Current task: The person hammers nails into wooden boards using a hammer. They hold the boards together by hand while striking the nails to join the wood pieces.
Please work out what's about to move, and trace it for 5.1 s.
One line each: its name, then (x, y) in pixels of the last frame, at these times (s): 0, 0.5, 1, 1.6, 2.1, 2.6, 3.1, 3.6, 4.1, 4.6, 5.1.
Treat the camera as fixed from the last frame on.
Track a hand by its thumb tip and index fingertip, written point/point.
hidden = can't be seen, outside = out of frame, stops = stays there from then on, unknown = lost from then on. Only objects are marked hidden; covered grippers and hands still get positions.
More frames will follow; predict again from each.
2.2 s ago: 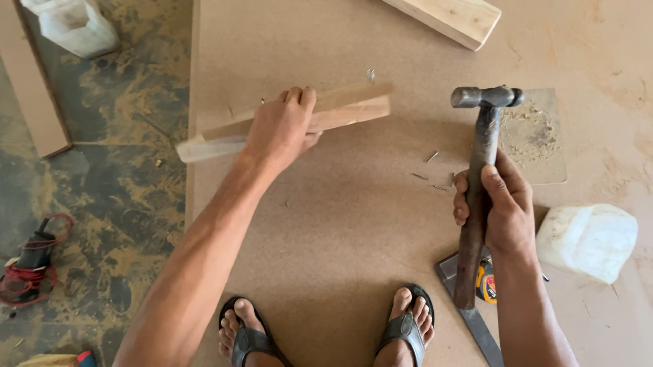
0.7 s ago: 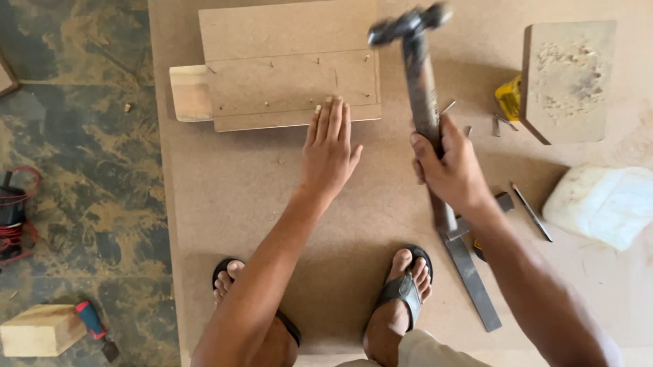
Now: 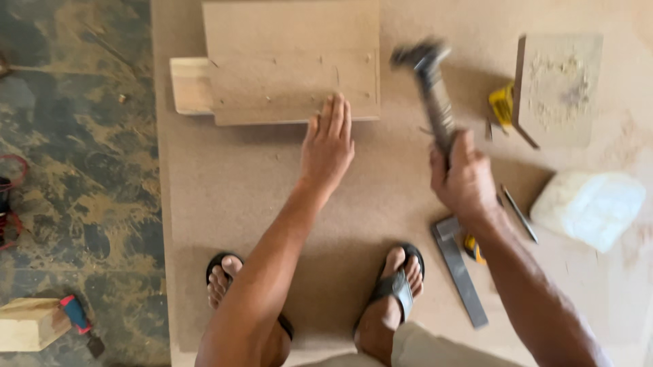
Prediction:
ball-peen hammer: (436, 104) (461, 94) (495, 117) (408, 118) (394, 117) (407, 111) (437, 87) (388, 116) (412, 100) (498, 112) (543, 144)
fibreboard panel nailed to a timber block: (288, 66) (289, 66) (283, 79) (286, 75) (280, 72) (284, 67) (284, 72) (286, 67) (282, 64) (288, 73) (287, 77)
left hand: (348, 140)/(343, 100) (340, 133)/(340, 101) (333, 134)/(338, 103) (336, 134)/(341, 105) (334, 136)/(336, 100) (335, 131)/(336, 99) stops
right hand: (436, 147)/(451, 141) (445, 148)/(455, 141) (441, 174)/(448, 170) (410, 162)/(418, 152) (400, 152)/(415, 142) (405, 153)/(421, 143) (441, 136)/(457, 125) (400, 159)/(413, 148) (415, 156)/(430, 148) (433, 173)/(444, 162) (440, 171)/(448, 165)

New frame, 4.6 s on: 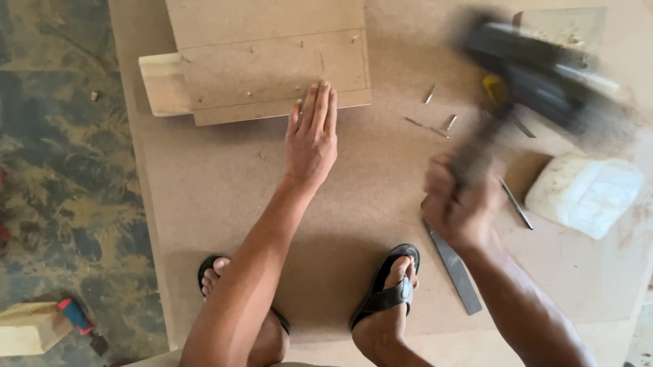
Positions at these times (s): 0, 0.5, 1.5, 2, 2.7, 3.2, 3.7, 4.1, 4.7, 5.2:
ball-peen hammer: (500, 117) (547, 165) (400, 168) stops
fibreboard panel nailed to a timber block: (267, 59) (266, 63) (266, 62) (276, 46) (262, 34) outside outside outside (308, 48) (307, 63)
left hand: (324, 122)/(328, 93) (324, 121)/(329, 90) (277, 120)/(266, 87) (226, 130)/(206, 85) (283, 56)/(280, 34) (231, 7)/(252, 25) (213, 42)/(248, 60) (206, 52)/(248, 73) (198, 44)/(253, 23) (237, 47)/(259, 35)
right hand: (427, 173)/(438, 160) (434, 173)/(443, 166) (390, 93)/(411, 60) (369, 70)/(385, 47) (416, 15)/(410, 16) (312, 93)/(363, 19) (307, 117)/(385, 39) (310, 123)/(395, 49) (314, 99)/(372, 30) (309, 99)/(360, 33)

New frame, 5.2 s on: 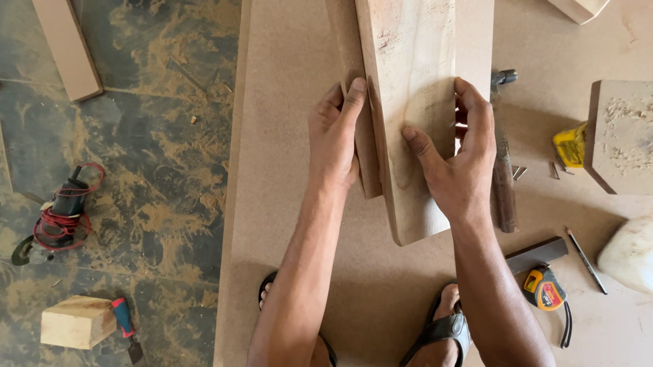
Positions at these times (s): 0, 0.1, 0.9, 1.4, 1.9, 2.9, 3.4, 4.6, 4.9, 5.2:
ball-peen hammer: (502, 158) (502, 158) (502, 158) (502, 158) (501, 135) (582, 231) (487, 161) (418, 168) (480, 175) (432, 156)
fibreboard panel nailed to a timber block: (410, 102) (407, 104) (370, 107) (372, 93) (382, 106) (395, 110) (370, 109) (390, 117) (392, 123) (392, 114)
left hand: (358, 86)/(369, 81) (355, 87)/(368, 82) (330, 92)/(340, 91) (375, 45)/(359, 62) (405, 66)/(383, 58) (408, 46)/(402, 54) (378, 44)/(372, 76) (390, 53)/(391, 80) (399, 58)/(388, 72) (403, 50)/(394, 71)
right hand: (405, 130)/(457, 83) (403, 131)/(455, 84) (399, 142)/(421, 99) (422, 136)/(442, 106) (490, 163)/(509, 148) (519, 228)/(525, 213) (479, 200)/(492, 190) (448, 230)/(451, 174) (473, 236)/(471, 188) (456, 221)/(457, 172)

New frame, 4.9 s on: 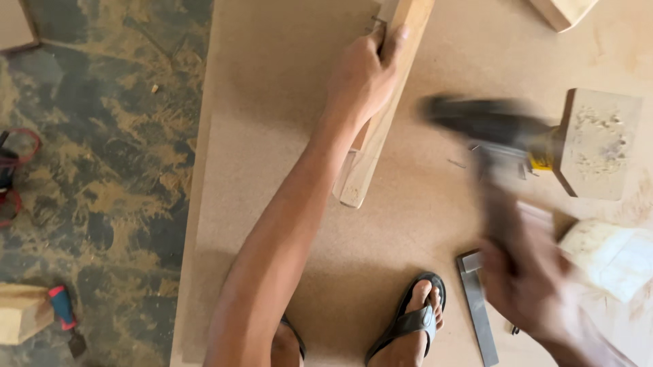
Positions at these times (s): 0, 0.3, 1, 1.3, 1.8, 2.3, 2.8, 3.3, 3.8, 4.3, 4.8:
ball-peen hammer: (500, 183) (437, 147) (483, 141) stops
fibreboard panel nailed to a timber block: (388, 97) (387, 86) (358, 98) (376, 98) (378, 107) (373, 103) (373, 107) (411, 106) (391, 99) stops
left hand: (405, 19)/(387, 33) (410, 9)/(394, 32) (367, 13)/(354, 44) (384, 27)/(381, 49) (384, 30)/(383, 50) (384, 27)/(383, 48) (390, 30)/(384, 57) (320, 58)/(320, 46) (322, 70)/(337, 58) (321, 74)/(331, 63) (321, 83)/(333, 75)
right hand: (470, 233)/(478, 187) (449, 212)/(457, 162) (460, 150)/(487, 107) (381, 148)/(377, 94) (355, 187)/(369, 138) (411, 133)/(392, 94) (402, 160)/(391, 129) (453, 112)/(443, 107) (453, 82)/(424, 79) stops

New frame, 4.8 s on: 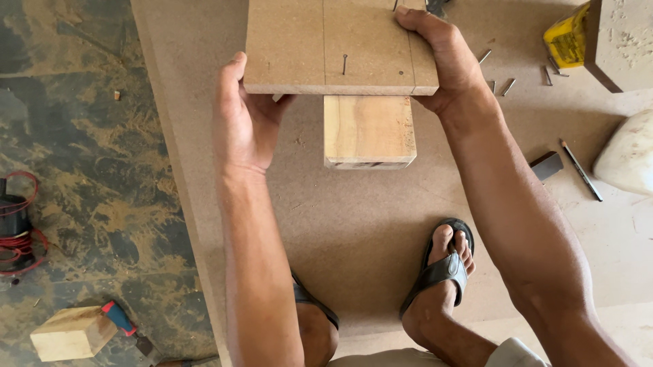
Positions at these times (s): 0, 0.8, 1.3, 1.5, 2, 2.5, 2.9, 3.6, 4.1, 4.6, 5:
ball-peen hammer: (437, 7) (437, 7) (437, 7) (437, 7) (437, 7) (437, 7) (453, 74) (471, 25) (438, 66) (500, 44) (466, 18)
fibreboard panel nailed to a timber block: (345, 59) (332, 70) (332, 77) (332, 75) (314, 68) (299, 42) (280, 44) (263, 29) (277, 62) (274, 52) (268, 45)
left hand: (241, 64)/(268, 45) (266, 74)/(282, 90) (268, 70)/(278, 104) (269, 71)/(281, 92) (235, 53)/(235, 71) outside (376, 93)/(362, 54) (333, 88)/(357, 42) (349, 115)/(351, 71) (350, 108)/(352, 66) (347, 105)/(348, 59)
right hand: (407, 13)/(382, 15) (370, 56)/(395, 42) (369, 58)/(390, 48) (370, 57)/(389, 47) (337, 98)/(352, 103) (521, 120)/(538, 99) (443, 112)/(472, 87) (470, 83)/(482, 80) (449, 114)/(468, 99) (462, 121)/(480, 112) (453, 105)/(469, 96)

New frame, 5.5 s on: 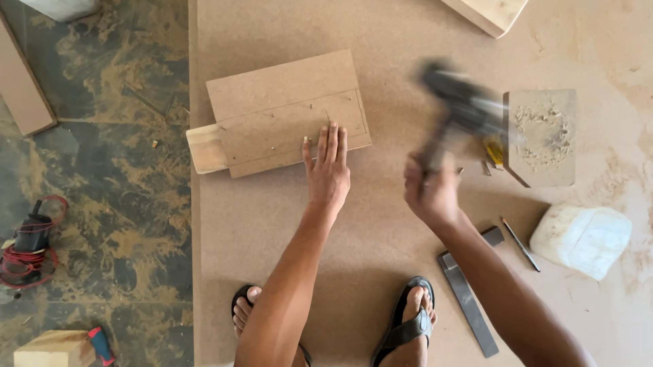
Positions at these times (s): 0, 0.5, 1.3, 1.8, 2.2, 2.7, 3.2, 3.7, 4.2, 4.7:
ball-peen hammer: (449, 127) (376, 132) (385, 119) (421, 116) (446, 107) (453, 128) (376, 123) (415, 119) (398, 119) (342, 108)
fibreboard panel nailed to a timber block: (286, 114) (284, 118) (286, 118) (288, 110) (288, 112) (284, 114) (278, 110) (294, 104) (358, 84) (360, 87)
left hand: (338, 164)/(340, 130) (338, 163)/(342, 129) (337, 162)/(342, 126) (335, 158)/(343, 123) (336, 157)/(342, 122) (335, 158)/(341, 124) (335, 160)/(341, 124) (350, 154)/(353, 117) (369, 137)/(367, 113) (325, 143)/(307, 118)
right hand: (404, 165)/(418, 163) (394, 162)/(404, 160) (398, 159)/(411, 153) (401, 161)/(412, 156) (409, 160)/(422, 158) (398, 160)/(413, 159) (389, 159)/(402, 159) (413, 155)/(425, 157) (404, 160)/(415, 156) (363, 155)/(377, 147)

